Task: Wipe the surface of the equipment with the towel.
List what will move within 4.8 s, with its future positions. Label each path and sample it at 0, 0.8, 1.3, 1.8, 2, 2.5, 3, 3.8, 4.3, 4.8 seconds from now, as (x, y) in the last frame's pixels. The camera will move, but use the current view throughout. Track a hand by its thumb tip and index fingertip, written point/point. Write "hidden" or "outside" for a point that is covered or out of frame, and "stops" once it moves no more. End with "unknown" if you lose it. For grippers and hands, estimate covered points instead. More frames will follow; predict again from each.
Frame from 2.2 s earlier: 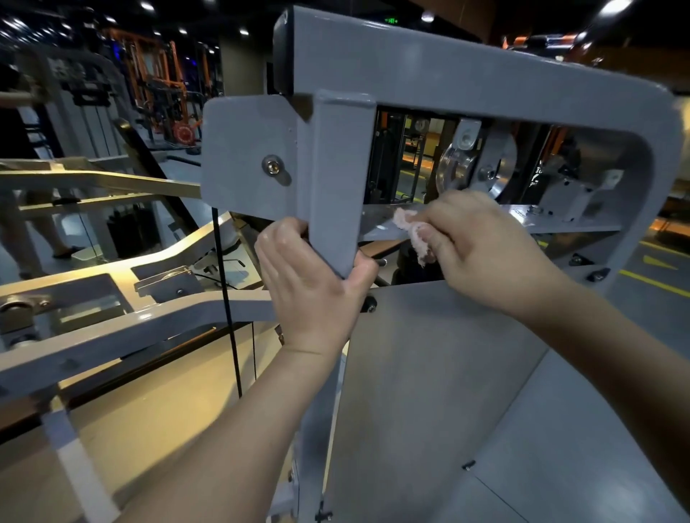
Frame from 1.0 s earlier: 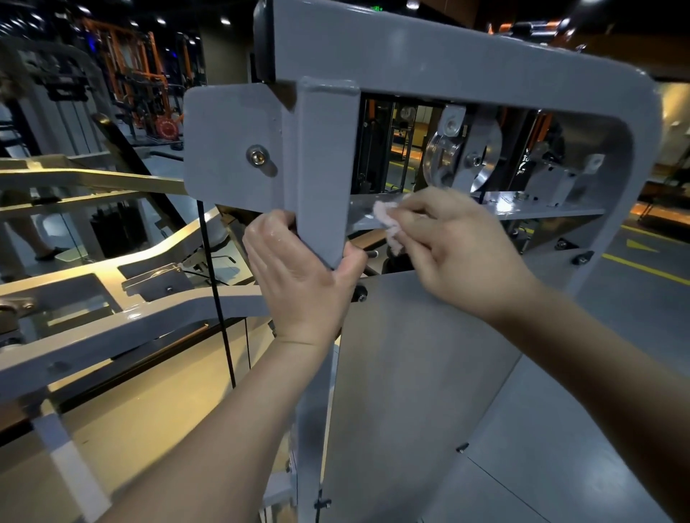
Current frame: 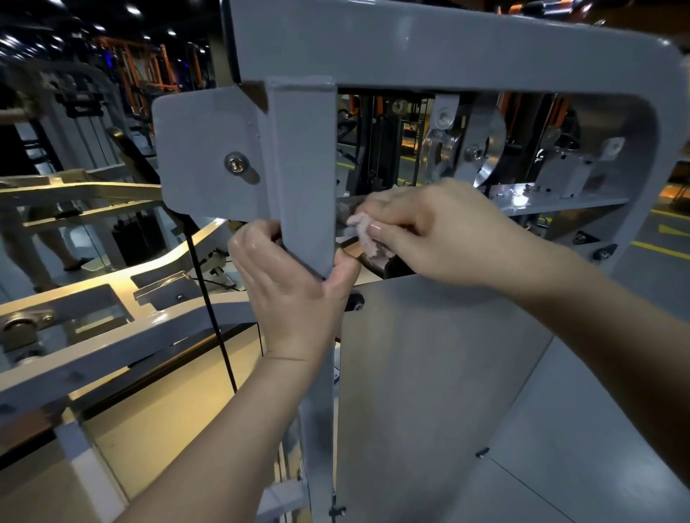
small pale pink towel: (365, 231) hidden hidden (345, 223) (388, 233) (415, 213) (401, 231) hidden hidden hidden
left hand: (334, 254)/(286, 223) (334, 251)/(285, 221) (335, 251)/(283, 223) (331, 252)/(276, 233) (337, 253)/(276, 230) (337, 252)/(285, 221) stops
right hand: (376, 222)/(375, 240) (355, 201)/(363, 207) (346, 206)/(365, 213) (352, 210)/(384, 229) (392, 226)/(376, 230) (434, 168)/(425, 182) (423, 221)/(401, 215) (361, 209)/(374, 243) (340, 190)/(359, 221) (344, 200)/(358, 220)

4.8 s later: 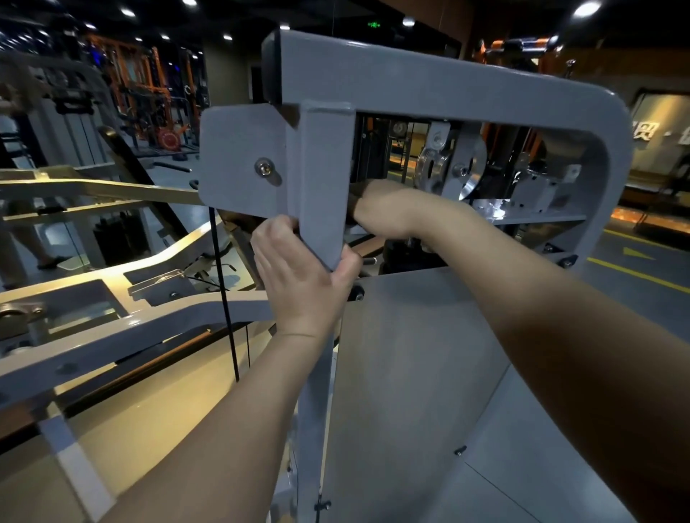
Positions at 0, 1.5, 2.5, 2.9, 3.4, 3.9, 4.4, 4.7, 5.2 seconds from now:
small pale pink towel: hidden hidden (493, 229) (543, 210) (475, 213) (501, 215) (498, 214) (513, 213) (493, 225)
left hand: (341, 248)/(300, 220) (342, 249)/(300, 219) (458, 261)/(457, 226) (457, 260)/(442, 226) (454, 260)/(439, 223) (442, 250)/(442, 216) (441, 252)/(444, 215) (440, 252)/(444, 217) (444, 256)/(439, 222)
right hand: (348, 205)/(359, 223) (379, 208)/(377, 229) (506, 226)/(494, 216) (562, 187)/(545, 181) (493, 221)/(476, 212) (509, 218)/(504, 215) (503, 217)/(508, 228) (516, 214)/(522, 225) (493, 216)/(493, 229)

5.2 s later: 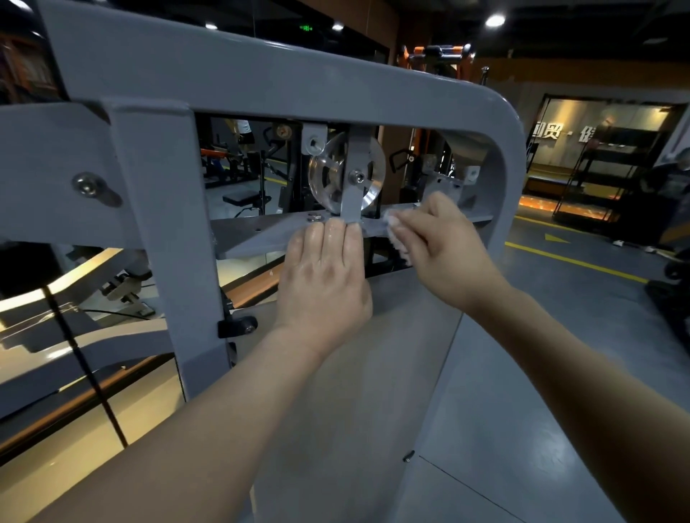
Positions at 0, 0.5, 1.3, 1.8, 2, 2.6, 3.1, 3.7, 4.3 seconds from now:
small pale pink towel: (395, 233) (382, 226) (398, 234) (388, 239) (370, 225) (418, 276) (405, 280) (411, 281) (381, 280)
left hand: (346, 271)/(340, 233) (343, 273)/(341, 245) (317, 280)/(310, 243) (314, 275)/(313, 233) (311, 274)/(307, 240) (356, 315)/(340, 295) (369, 336)/(346, 288) (370, 340)/(346, 292) (376, 344)/(347, 297)
right hand: (393, 223)/(396, 238) (390, 228)/(393, 230) (419, 218)/(398, 210) (390, 232)/(384, 229) (394, 236)/(380, 228) (418, 268)/(410, 262) (404, 261)/(400, 267) (402, 263)/(403, 272) (392, 263)/(390, 273)

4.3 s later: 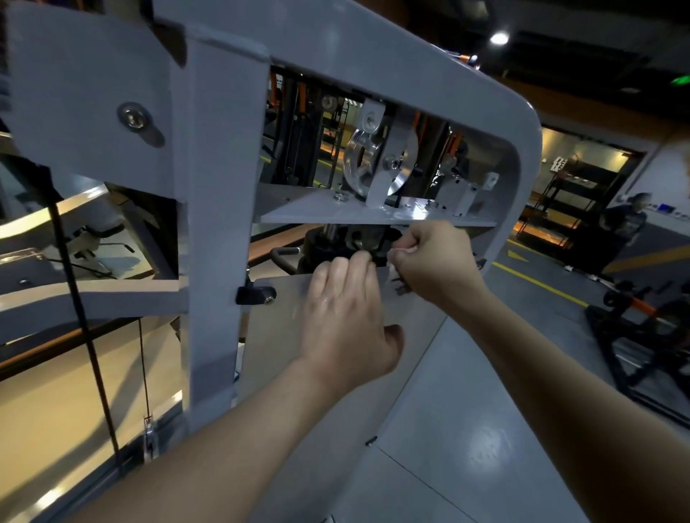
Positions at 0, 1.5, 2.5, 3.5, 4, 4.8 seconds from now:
small pale pink towel: (397, 270) (396, 268) (366, 255) (372, 257) (443, 258) (421, 195)
left hand: (389, 329)/(362, 281) (376, 328)/(362, 289) (338, 300)/(333, 279) (316, 285)/(318, 273) (384, 273)/(383, 263) (372, 236)/(366, 228)
right hand: (409, 254)/(406, 264) (415, 256)/(411, 256) (369, 255)/(371, 257) (389, 258)/(377, 267) (463, 256)/(447, 255) (428, 183)/(416, 177)

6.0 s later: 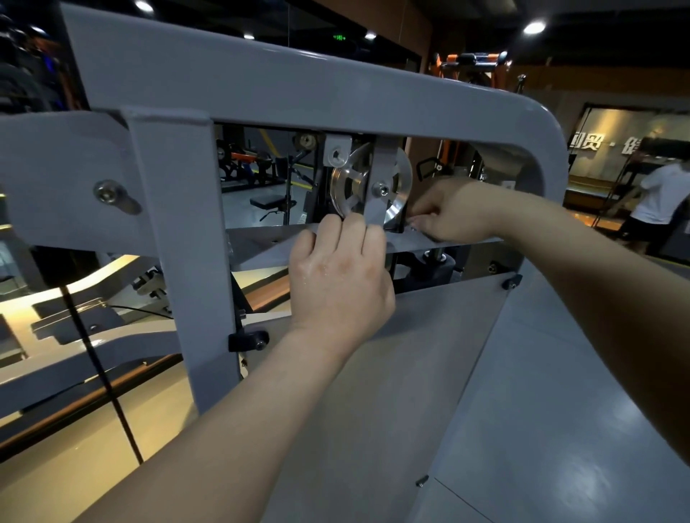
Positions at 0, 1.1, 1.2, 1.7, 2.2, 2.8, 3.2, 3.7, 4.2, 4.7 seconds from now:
small pale pink towel: (413, 224) (419, 224) (415, 224) (416, 224) (419, 219) (436, 231) (373, 248) (308, 246) (296, 231) (346, 247)
left hand: (362, 264)/(360, 255) (363, 263)/(358, 254) (363, 263)/(358, 254) (361, 265)/(358, 257) (360, 270)/(358, 262) (322, 302)/(317, 265) (310, 309)/(308, 266) (271, 334)/(283, 298) (238, 339)/(250, 324) (261, 320)/(268, 307)
right hand: (414, 225)/(422, 242) (417, 222)/(424, 239) (416, 217)/(417, 229) (414, 220)/(429, 232) (414, 216)/(425, 230) (445, 234)/(458, 250) (381, 250)/(376, 263) (323, 248)/(314, 262) (297, 227)/(291, 232) (347, 244)/(337, 243)

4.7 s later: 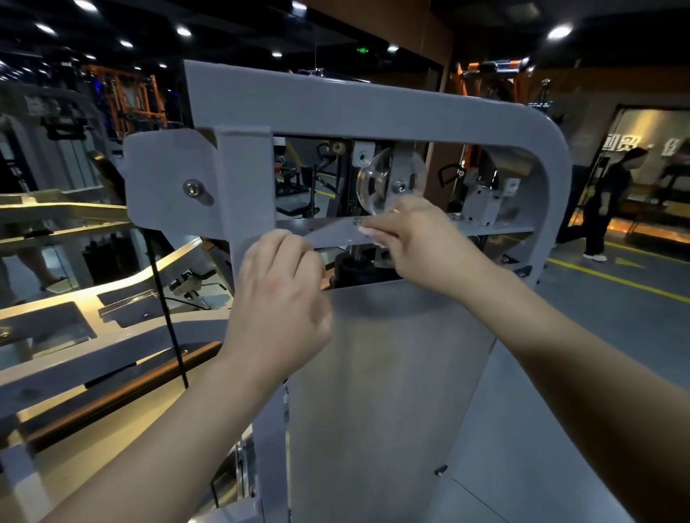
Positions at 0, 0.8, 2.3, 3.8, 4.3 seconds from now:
small pale pink towel: (370, 234) (410, 226) (499, 310) (447, 242) hidden
left hand: (304, 285)/(308, 278) (363, 274)/(361, 267) (468, 290)/(484, 299) (411, 236)/(415, 232) (446, 233)/(446, 229)
right hand: (370, 231)/(362, 231) (428, 247)/(411, 225) (522, 297)/(515, 299) (452, 230)/(444, 241) (482, 252)/(457, 234)

